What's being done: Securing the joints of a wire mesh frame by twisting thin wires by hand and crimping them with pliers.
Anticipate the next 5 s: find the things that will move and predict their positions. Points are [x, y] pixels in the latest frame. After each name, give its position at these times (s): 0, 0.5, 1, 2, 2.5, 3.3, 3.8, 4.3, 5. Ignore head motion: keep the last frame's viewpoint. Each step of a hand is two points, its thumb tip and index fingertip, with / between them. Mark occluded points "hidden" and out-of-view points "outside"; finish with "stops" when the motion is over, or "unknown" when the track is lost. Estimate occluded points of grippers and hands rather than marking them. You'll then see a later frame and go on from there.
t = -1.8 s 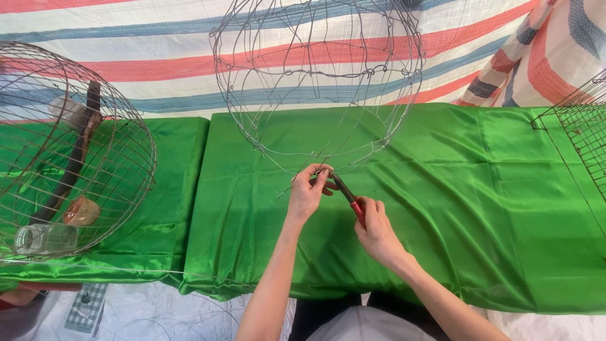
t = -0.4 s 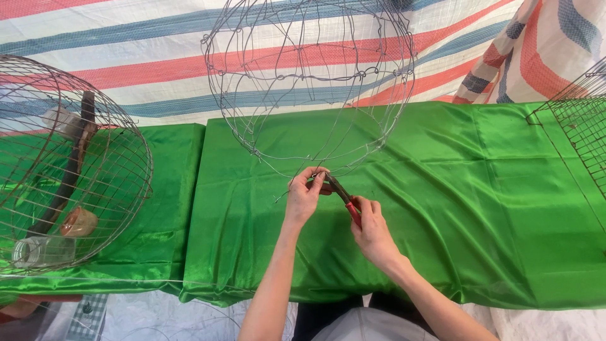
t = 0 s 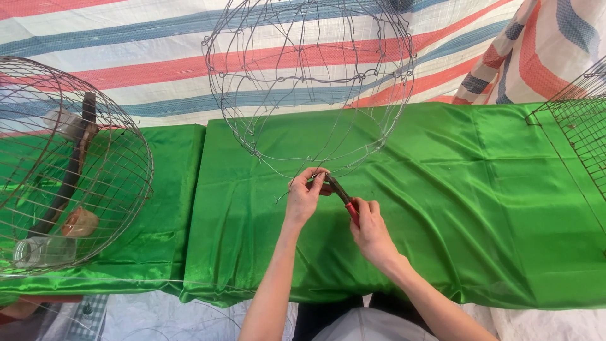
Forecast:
red-handled pliers: [349, 207] [351, 205] [352, 205] [358, 204] [366, 193] [365, 190] [365, 195] [364, 196] [367, 199]
right hand: [351, 222]/[355, 202] [355, 223]/[356, 202] [356, 222]/[354, 204] [362, 217]/[361, 208] [383, 209]/[373, 193] [387, 204]/[376, 189] [381, 202]/[374, 196] [380, 205]/[374, 196] [382, 209]/[376, 199]

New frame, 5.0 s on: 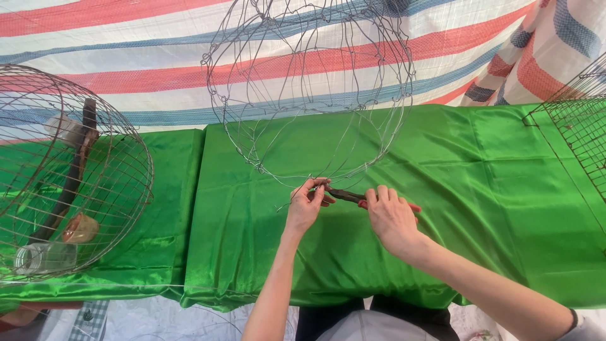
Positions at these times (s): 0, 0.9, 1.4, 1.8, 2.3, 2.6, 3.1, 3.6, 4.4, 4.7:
red-handled pliers: [365, 201] [365, 196] [364, 195] [363, 195] [363, 196] [361, 210] [331, 232] [333, 227] stops
right hand: [381, 211]/[375, 200] [384, 209]/[373, 194] [382, 206]/[371, 193] [386, 206]/[371, 191] [381, 205]/[371, 191] [364, 226]/[366, 222] [327, 231]/[315, 236] [330, 225]/[321, 227] [330, 220]/[324, 224] [330, 214]/[319, 218]

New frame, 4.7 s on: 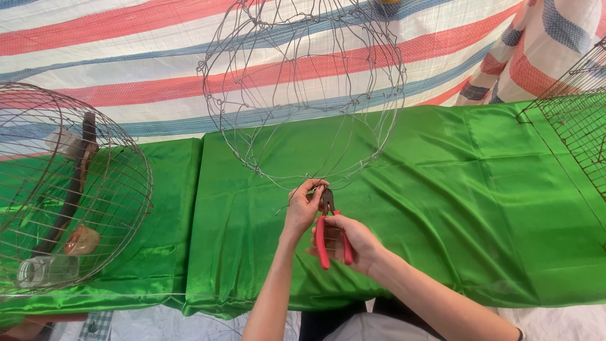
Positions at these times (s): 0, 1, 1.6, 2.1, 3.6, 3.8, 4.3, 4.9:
red-handled pliers: [332, 227] [332, 227] [335, 224] [333, 222] [350, 214] [356, 248] [369, 214] [366, 201]
silver wire mesh frame: [302, 86] [302, 86] [302, 86] [301, 87] [308, 93] [308, 95] [308, 101] [307, 102]
left hand: [321, 188]/[328, 187] [322, 188]/[329, 188] [322, 189]/[330, 188] [321, 189]/[328, 188] [321, 199]/[327, 195] [323, 203]/[330, 197] stops
right hand: [326, 218]/[315, 223] [328, 221]/[308, 224] [330, 218]/[314, 221] [326, 217]/[314, 221] [340, 204]/[336, 207] [347, 243]/[333, 253] [373, 229]/[367, 218] [378, 209]/[364, 200]

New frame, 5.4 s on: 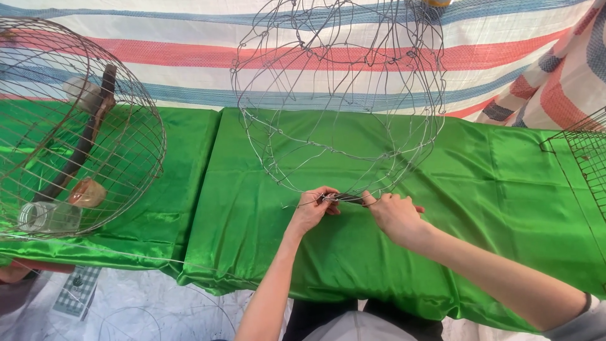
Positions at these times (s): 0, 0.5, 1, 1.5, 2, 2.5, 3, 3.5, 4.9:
red-handled pliers: [373, 202] [379, 251] [370, 218] [367, 221] [362, 219] [363, 219] [367, 219] [379, 218] [372, 214]
right hand: [387, 211]/[369, 196] [374, 248]/[368, 249] [378, 233]/[373, 219] [380, 234]/[368, 226] [378, 232]/[367, 221] [372, 232]/[369, 218] [379, 228]/[370, 225] [390, 229]/[375, 219] [379, 219]/[374, 205]

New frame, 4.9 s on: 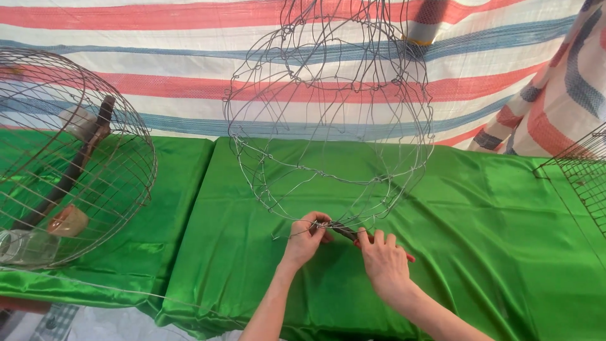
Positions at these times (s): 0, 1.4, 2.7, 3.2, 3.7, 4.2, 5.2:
red-handled pliers: [365, 242] [359, 253] [363, 249] [361, 246] stops
right hand: [373, 248]/[367, 233] [350, 260]/[363, 267] [362, 262]/[368, 254] [362, 258]/[369, 252] [362, 259]/[369, 254] [367, 259]/[371, 252] [371, 255]/[372, 250]

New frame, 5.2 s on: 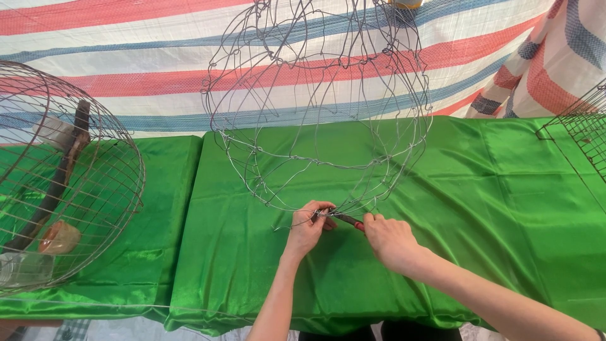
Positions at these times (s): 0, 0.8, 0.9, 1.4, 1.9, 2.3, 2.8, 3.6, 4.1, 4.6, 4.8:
red-handled pliers: [363, 226] [370, 231] [376, 234] [377, 226] [405, 213] [410, 215] stops
silver wire mesh frame: [318, 103] [319, 100] [319, 98] [317, 94] [315, 98] [315, 94] [313, 84] stops
left hand: [326, 208]/[335, 208] [324, 209]/[332, 207] [325, 213]/[333, 206] [327, 208]/[332, 202] [327, 212]/[334, 203] [328, 213]/[332, 201] [324, 205]/[327, 196] [321, 205]/[326, 194] [321, 200]/[324, 200] stops
right hand: [374, 237]/[375, 231] [377, 243]/[382, 239] [376, 239]/[387, 242] [374, 231]/[380, 228] [404, 229]/[403, 209] [395, 226]/[397, 195] [348, 207]/[360, 186] [335, 204]/[359, 190] [344, 197]/[355, 187] [355, 207]/[363, 166] [351, 204]/[350, 174]

